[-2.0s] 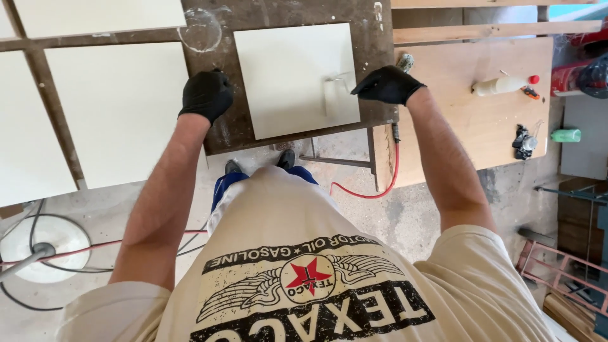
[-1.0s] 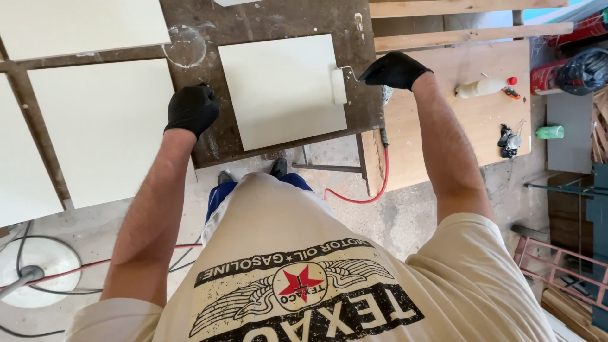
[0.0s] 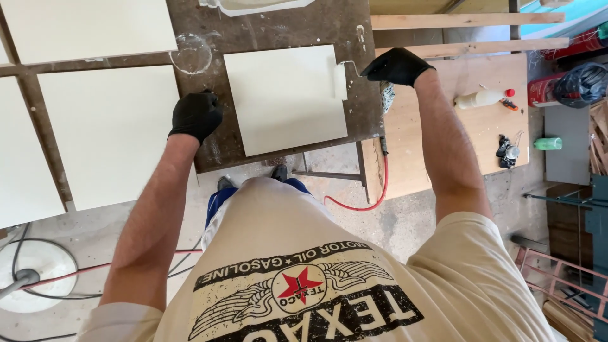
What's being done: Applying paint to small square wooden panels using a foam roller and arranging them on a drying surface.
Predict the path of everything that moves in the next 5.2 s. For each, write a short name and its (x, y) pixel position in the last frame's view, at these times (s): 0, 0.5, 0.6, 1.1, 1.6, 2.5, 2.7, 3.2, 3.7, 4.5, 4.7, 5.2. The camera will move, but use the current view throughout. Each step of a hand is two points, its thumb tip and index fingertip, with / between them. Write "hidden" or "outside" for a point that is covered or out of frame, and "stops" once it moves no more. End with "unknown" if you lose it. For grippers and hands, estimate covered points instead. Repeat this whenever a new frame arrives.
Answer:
small foam paint roller: (340, 81) (240, 86) (241, 86) (336, 61) (232, 69) (268, 55) (227, 61) (342, 51) (245, 54) (278, 151) (277, 137) (260, 67)
left hand: (215, 108)/(216, 109) (218, 106)/(220, 107) (219, 105)/(219, 105) (216, 105)/(218, 106) (218, 107)/(220, 107) (219, 105)/(219, 108) (219, 105)/(218, 108) (218, 106)/(219, 108) (219, 105)/(214, 100) (212, 104)/(211, 106) (210, 103)/(208, 107) (204, 105)/(205, 113)
right hand: (365, 77)/(365, 76) (267, 82)/(260, 82) (267, 81)/(261, 83) (363, 57)/(361, 58) (258, 60)/(253, 64) (293, 47)/(288, 47) (254, 53)/(249, 55) (373, 42)/(363, 47) (271, 84)/(262, 70) (287, 187)/(287, 170) (286, 174)/(284, 154) (271, 100)/(271, 82)

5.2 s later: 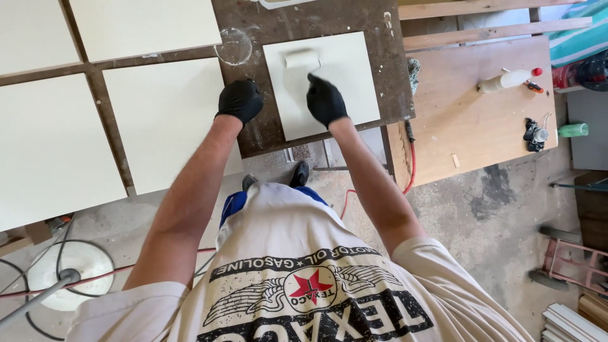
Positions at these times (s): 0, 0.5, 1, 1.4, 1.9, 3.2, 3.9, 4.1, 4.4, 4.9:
small foam paint roller: (302, 60) (337, 127) (312, 43) (342, 134) (334, 65) (344, 56) (361, 92) (352, 39) (364, 101) (375, 117)
right hand: (312, 91)/(311, 73) (346, 162)/(346, 144) (320, 71)/(321, 55) (360, 169)/(351, 153) (344, 90)/(340, 77) (347, 85)/(350, 69) (367, 123)/(367, 106) (356, 65)/(354, 54) (372, 138)/(372, 118) (381, 150)/(384, 133)

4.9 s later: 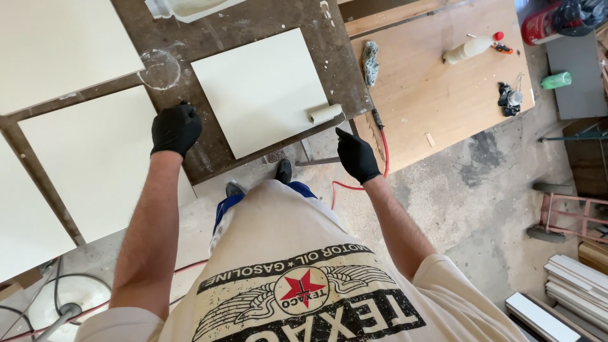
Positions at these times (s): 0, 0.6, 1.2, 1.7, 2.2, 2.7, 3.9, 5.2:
small foam paint roller: (326, 114) (313, 75) (205, 64) (258, 159) (330, 37) (354, 12) (143, 40) outside
white square wooden panel: (262, 92) (262, 92) (262, 92) (262, 92) (267, 92) (260, 80) (137, 199) outside
left hand: (195, 112)/(197, 116) (196, 115)/(197, 114) (197, 116)/(199, 118) (197, 114)/(198, 117) (205, 101)/(212, 102) (187, 117)/(186, 106) (118, 298)/(105, 276) outside
right hand: (338, 147)/(337, 129) (328, 108)/(321, 98) (225, 95)/(220, 76) (283, 194)/(273, 176) (323, 71)/(328, 62) (341, 56)/(332, 39) (178, 97)/(154, 89) (13, 120)/(11, 114)

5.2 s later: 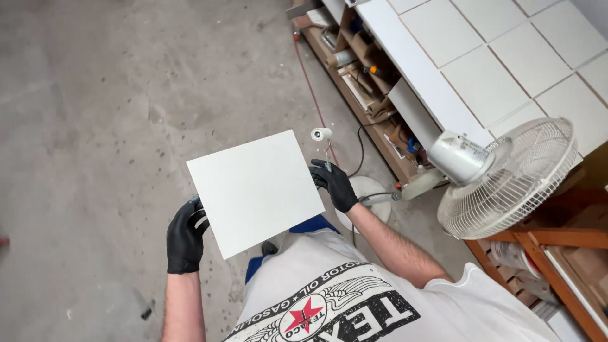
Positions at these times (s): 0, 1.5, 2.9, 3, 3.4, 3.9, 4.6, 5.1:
small foam paint roller: (321, 135) outside outside outside outside outside outside outside
white square wooden panel: (257, 193) outside outside outside outside outside stops
left hand: (192, 207)/(198, 198) outside outside outside outside outside outside outside
right hand: (316, 167)/(312, 160) outside outside outside outside outside outside outside

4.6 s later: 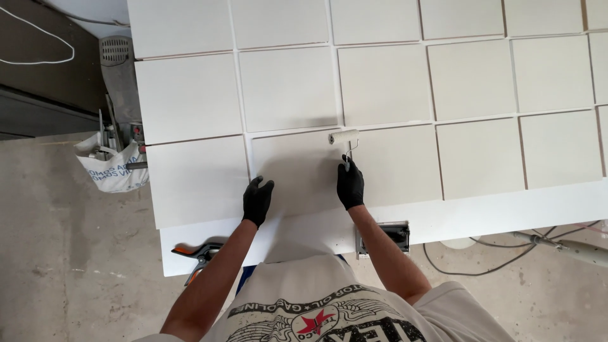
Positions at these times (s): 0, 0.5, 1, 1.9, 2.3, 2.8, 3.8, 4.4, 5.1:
small foam paint roller: (343, 138) (384, 214) outside outside outside outside outside outside outside
white square wooden panel: (300, 173) (305, 218) outside outside outside outside outside outside outside
left hand: (272, 180)/(261, 177) (258, 224)/(254, 213) (388, 334)/(396, 321) outside outside outside outside outside outside
right hand: (342, 160)/(344, 154) (362, 238)/(370, 227) outside outside outside outside outside outside outside

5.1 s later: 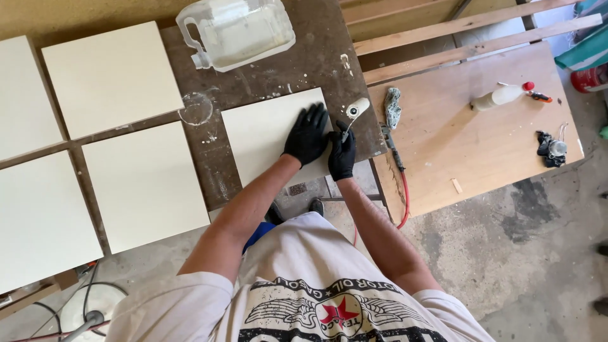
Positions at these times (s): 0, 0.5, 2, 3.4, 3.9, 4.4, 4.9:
small foam paint roller: (357, 108) (354, 107) (360, 106) (308, 54) (303, 58) (309, 48) (280, 20)
left hand: (331, 137)/(327, 112) (309, 143)/(291, 115) (329, 150)/(321, 118) (347, 152)/(335, 117) (264, 153)/(233, 133) (228, 122)/(217, 113) (198, 52)/(191, 51)
right hand: (340, 130)/(341, 121) (332, 128)/(335, 123) (340, 128)/(339, 120) (310, 81)/(309, 80) (307, 86)/(304, 80) (312, 77)/(315, 71) (309, 33)/(308, 21)

